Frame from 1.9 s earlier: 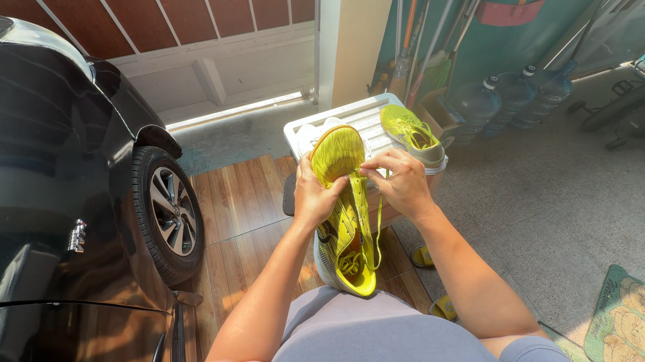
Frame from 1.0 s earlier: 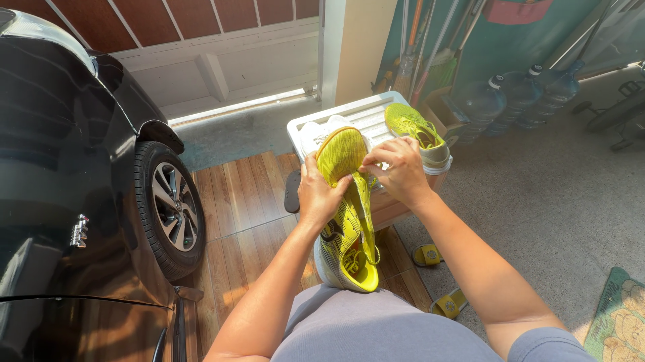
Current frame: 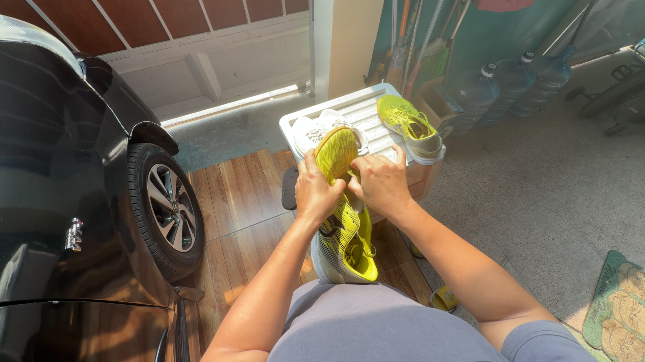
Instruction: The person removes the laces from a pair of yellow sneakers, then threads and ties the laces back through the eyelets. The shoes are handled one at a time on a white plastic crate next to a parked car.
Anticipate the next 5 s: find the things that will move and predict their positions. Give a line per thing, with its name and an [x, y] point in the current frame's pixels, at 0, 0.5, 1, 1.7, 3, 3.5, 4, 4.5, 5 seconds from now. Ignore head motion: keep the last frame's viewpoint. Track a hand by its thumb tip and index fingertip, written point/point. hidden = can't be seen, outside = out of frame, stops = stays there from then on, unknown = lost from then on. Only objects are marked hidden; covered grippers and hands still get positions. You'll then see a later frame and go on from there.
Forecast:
yellow sneaker: [344, 209] [343, 208] [342, 210] [342, 206] [344, 169] [334, 158] [329, 164] [319, 169] [324, 177]
yellow shoelace: [359, 206] [357, 192] [354, 207] [347, 174] [322, 171] [329, 168] [321, 171] stops
left hand: [339, 179]/[310, 148] [339, 177]/[310, 150] [340, 178]/[311, 152] [328, 166]/[316, 156] [287, 155]/[299, 149] [283, 141]/[293, 136] [280, 152]/[290, 152] [278, 157]/[282, 159] [289, 160]/[292, 162]
right hand: [350, 178]/[354, 166] [354, 179]/[353, 165] [347, 175]/[348, 177] [342, 189]/[343, 184] [330, 203]/[329, 201] [375, 169]/[375, 164] [370, 183]/[366, 178] [349, 187]/[343, 182] [347, 181]/[360, 178]

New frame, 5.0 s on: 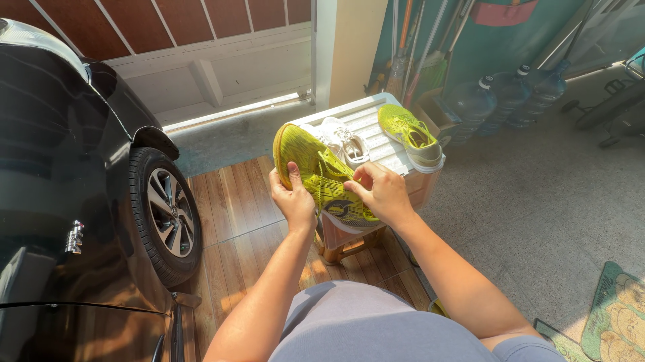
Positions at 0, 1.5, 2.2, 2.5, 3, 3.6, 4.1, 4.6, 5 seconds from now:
yellow sneaker: [324, 181] [342, 197] [343, 166] [340, 155] [359, 173] [330, 155] [328, 156] [348, 179] [357, 166]
yellow shoelace: [324, 176] [337, 212] [358, 200] [347, 164] [334, 181] [348, 184] [372, 185] [383, 177] [361, 162]
left hand: [291, 163]/[293, 165] [307, 170]/[315, 171] [299, 152]/[307, 154] [317, 164]/[312, 162] [305, 157]/[312, 156] [275, 144]/[277, 140] [277, 143]/[283, 141] [304, 140]/[314, 141] [330, 126]/[319, 129]
right hand: [347, 185]/[360, 182] [337, 188]/[340, 184] [357, 162]/[355, 167] [343, 163]/[349, 152] [339, 195]/[332, 192] [364, 202]/[361, 202] [385, 157]/[380, 156] [380, 130]/[375, 114] [372, 155]/[373, 143]

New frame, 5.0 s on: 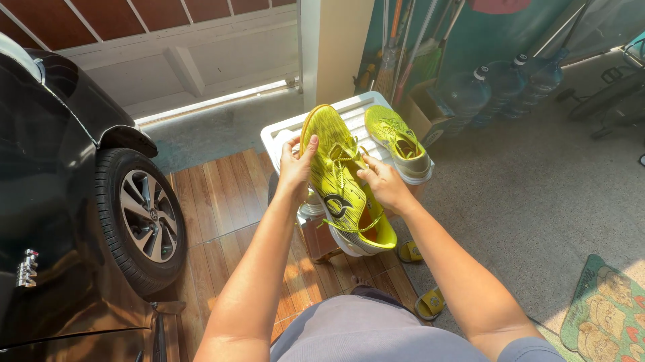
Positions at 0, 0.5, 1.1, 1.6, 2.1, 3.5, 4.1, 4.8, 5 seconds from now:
yellow sneaker: [343, 181] [338, 172] [380, 175] [372, 188] [369, 188] [378, 166] [369, 182] [375, 188] [375, 188]
yellow shoelace: [348, 176] [348, 195] [349, 188] [341, 174] [338, 181] [381, 159] [399, 158] [363, 176] [360, 179]
left hand: [313, 139]/[302, 137] [345, 219]/[325, 194] [356, 193]/[351, 193] [355, 181]/[353, 174] [345, 184]/[331, 175] [390, 172]/[370, 146] [378, 203]/[355, 169] [366, 184]/[359, 175] [365, 186]/[359, 186]
right hand: [360, 171]/[361, 154] [354, 153]/[353, 159] [397, 152]/[396, 152] [384, 170]/[389, 167] [377, 175]/[386, 168] [413, 135]/[400, 145] [428, 121]/[425, 104] [370, 165]/[368, 164] [370, 181]/[364, 174]

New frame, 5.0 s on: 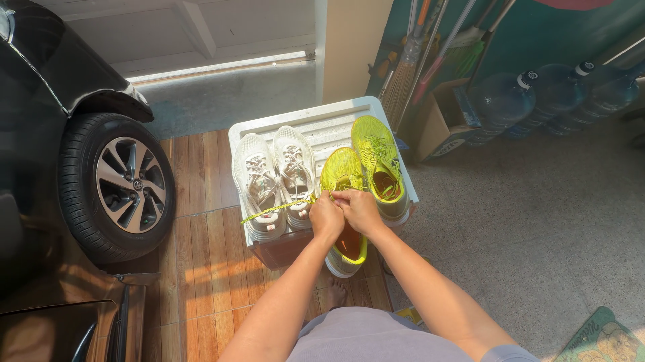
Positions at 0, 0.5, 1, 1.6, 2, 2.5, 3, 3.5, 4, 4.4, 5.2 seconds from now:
yellow sneaker: [345, 209] [344, 210] [343, 212] [348, 228] [347, 221] [341, 213] [350, 198] [339, 205] [352, 189] [340, 206] [342, 220]
yellow shoelace: [331, 195] [332, 196] [327, 196] [325, 208] [323, 202] [321, 193] [324, 193] [285, 188] [342, 191] [328, 190] [331, 196]
left hand: [336, 203]/[331, 200] [335, 198]/[328, 192] [330, 205]/[325, 197] [335, 222]/[333, 209] [335, 219]/[332, 201] [329, 215]/[325, 192] [338, 219]/[332, 187] [283, 164]/[290, 162] [337, 205]/[336, 187] [319, 185]/[318, 185] [323, 201]/[323, 201]
right hand: [336, 202]/[333, 193] [343, 194]/[343, 193] [337, 204]/[338, 201] [340, 214]/[341, 210] [343, 208]/[344, 203] [339, 195]/[342, 194] [337, 198]/[342, 191] [344, 196]/[349, 196] [357, 190]/[356, 183] [334, 203]/[339, 190] [334, 212]/[344, 202]

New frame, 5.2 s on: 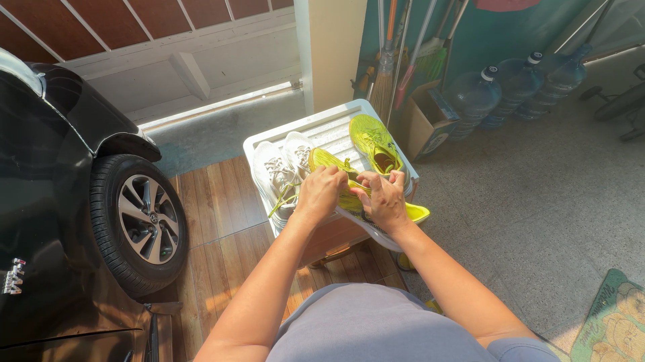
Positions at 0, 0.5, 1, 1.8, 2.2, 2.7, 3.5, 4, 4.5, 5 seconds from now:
yellow sneaker: [361, 196] [361, 184] [368, 192] [337, 185] [306, 183] [286, 170] [362, 180] [352, 186] [351, 195] [351, 195]
yellow shoelace: [348, 177] [331, 173] [329, 164] [316, 163] [305, 152] [348, 134] [385, 156] [375, 149] [358, 142] [336, 141]
left hand: [341, 185]/[341, 184] [325, 154]/[334, 158] [313, 149]/[320, 155] [342, 213]/[306, 172] [296, 199]/[276, 167] [271, 179]/[259, 159] [368, 188]/[334, 166] [356, 179]/[339, 165] [351, 125]/[351, 108] [342, 95]/[340, 72]
right hand: [353, 189]/[361, 177] [355, 178]/[364, 165] [358, 177]/[370, 165] [337, 173]/[335, 158] [344, 185]/[347, 151] [423, 138]/[424, 152] [400, 148]/[400, 160] [397, 143]/[394, 156] [367, 131]/[363, 135] [343, 138]/[344, 143]

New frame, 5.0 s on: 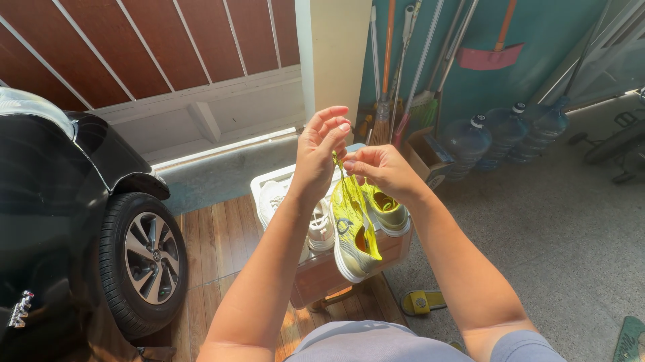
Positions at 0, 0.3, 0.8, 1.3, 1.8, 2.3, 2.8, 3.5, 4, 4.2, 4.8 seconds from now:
yellow shoelace: [342, 169] [355, 154] [343, 173] [336, 165] [357, 192] [358, 199] [358, 196] [357, 154] [352, 144] [353, 141] [389, 153]
left hand: [347, 128]/[344, 110] [368, 162]/[359, 135] [344, 165]/[351, 162] [334, 155]/[340, 153] [357, 194]/[357, 179] [360, 205]/[361, 191] [353, 197]/[353, 192] [351, 136]/[357, 145] [346, 140]/[354, 137] [349, 152]/[354, 140] [323, 138]/[333, 130]
right hand: [348, 166]/[348, 170] [359, 152]/[353, 153] [376, 162]/[375, 153] [363, 197]/[363, 193] [367, 197]/[368, 197] [371, 195]/[368, 194] [373, 189]/[372, 187] [357, 168]/[353, 157] [372, 136]/[368, 130] [375, 130]/[373, 121] [421, 110]/[415, 111]

